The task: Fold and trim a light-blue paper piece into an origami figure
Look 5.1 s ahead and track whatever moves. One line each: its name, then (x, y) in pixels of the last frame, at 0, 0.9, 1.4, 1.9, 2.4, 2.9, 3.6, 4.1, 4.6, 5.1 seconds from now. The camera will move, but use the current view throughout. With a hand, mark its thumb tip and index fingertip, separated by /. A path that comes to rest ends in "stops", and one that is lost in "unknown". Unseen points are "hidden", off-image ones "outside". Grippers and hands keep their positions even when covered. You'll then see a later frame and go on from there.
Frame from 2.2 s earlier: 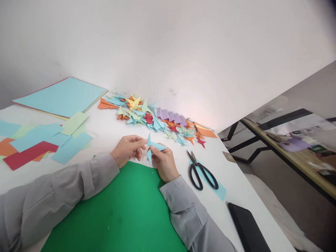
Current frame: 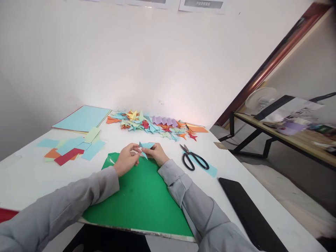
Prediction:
light-blue folded origami piece: (145, 148) (148, 142) (147, 137) (148, 139) (147, 138) (147, 139) stops
left hand: (140, 155)/(139, 148) (146, 142)/(147, 141) (150, 140)/(146, 139) (150, 141)/(147, 146) (148, 140)/(145, 134) (148, 140)/(146, 137) (148, 138)/(146, 140) (148, 140)/(146, 138) stops
right hand: (141, 149)/(144, 151) (144, 144)/(146, 146) (148, 139)/(149, 144) (148, 141)/(150, 143) (148, 141)/(151, 139) (149, 142)/(149, 139) (152, 138)/(149, 137) (144, 144)/(148, 144) (143, 146)/(148, 146) (148, 141)/(150, 142)

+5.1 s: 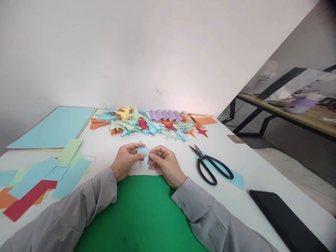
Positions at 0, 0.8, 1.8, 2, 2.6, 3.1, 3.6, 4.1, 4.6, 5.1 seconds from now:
left hand: (149, 154)/(146, 146) (146, 160)/(150, 147) (147, 157)/(150, 152) (150, 156)/(150, 151) (151, 155)/(149, 152) (150, 152)/(147, 144) (151, 156)/(148, 149) (151, 157)/(149, 151) stops

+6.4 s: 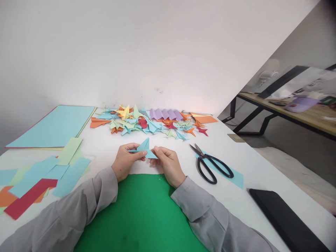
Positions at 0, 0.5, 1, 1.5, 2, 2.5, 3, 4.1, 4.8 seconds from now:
left hand: (149, 152)/(146, 151) (148, 151)/(144, 149) (155, 161)/(149, 154) (157, 164)/(150, 156) (150, 151)/(147, 154) (149, 148)/(146, 151) (148, 148)/(146, 150) (149, 150)/(145, 144) (148, 152)/(147, 152)
right hand: (153, 147)/(149, 155) (147, 151)/(150, 162) (148, 150)/(154, 159) (149, 149)/(154, 158) (148, 151)/(152, 159) (151, 147)/(154, 161) (160, 142)/(155, 159) (148, 153)/(148, 147) (150, 153)/(148, 154)

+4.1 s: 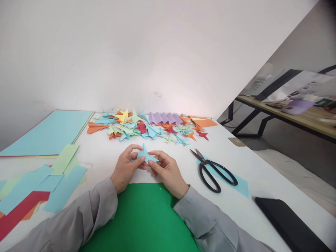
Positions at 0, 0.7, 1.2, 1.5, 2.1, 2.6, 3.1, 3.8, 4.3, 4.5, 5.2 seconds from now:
left hand: (148, 157)/(144, 150) (148, 160)/(147, 160) (149, 160)/(147, 159) (149, 160)/(147, 158) (147, 158)/(145, 157) (148, 158)/(146, 158) (149, 159)/(146, 159) (154, 160)/(150, 165) (153, 164)/(150, 169) (154, 165)/(151, 170) (151, 159)/(148, 164)
right hand: (148, 161)/(148, 154) (150, 161)/(148, 161) (152, 157)/(150, 157) (151, 158)/(150, 157) (146, 161)/(148, 166) (148, 159)/(149, 165) (149, 157)/(149, 166) (151, 155)/(152, 164) (150, 157)/(153, 167) (150, 157)/(153, 167) (157, 152)/(154, 164)

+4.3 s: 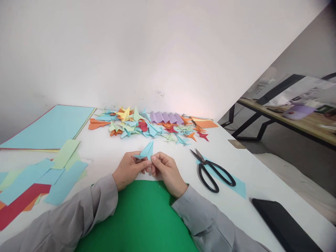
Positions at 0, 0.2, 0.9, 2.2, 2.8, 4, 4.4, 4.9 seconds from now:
light-blue folded origami piece: (147, 152) (147, 153) (145, 151) (151, 154) (151, 154) (154, 155) stops
left hand: (154, 161)/(150, 166) (155, 162)/(151, 167) (152, 156)/(149, 162) (155, 166)/(149, 168) (153, 162)/(144, 152) (154, 167)/(146, 162) (152, 154)/(151, 159) (151, 156)/(151, 159)
right hand: (151, 155)/(153, 165) (151, 155)/(153, 164) (158, 150)/(154, 162) (150, 156)/(155, 166) (149, 155)/(157, 165) (150, 155)/(152, 167) (152, 153)/(153, 165) (154, 151)/(154, 165)

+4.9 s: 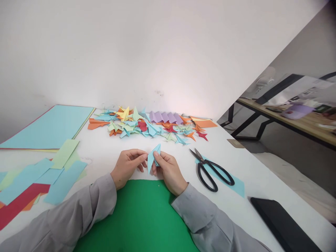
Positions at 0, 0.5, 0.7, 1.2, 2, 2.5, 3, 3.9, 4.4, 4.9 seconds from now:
left hand: (151, 155)/(150, 159) (151, 163)/(154, 159) (151, 165)/(156, 160) (151, 163)/(153, 162) (149, 158)/(142, 155) (149, 156)/(143, 154) (147, 154)/(143, 154) (149, 157)/(147, 157) (150, 158)/(145, 159) (147, 154)/(145, 155)
right hand: (153, 151)/(153, 165) (153, 151)/(155, 165) (151, 152)/(154, 164) (151, 153)/(154, 165) (149, 156)/(152, 165) (149, 157)/(149, 164) stops

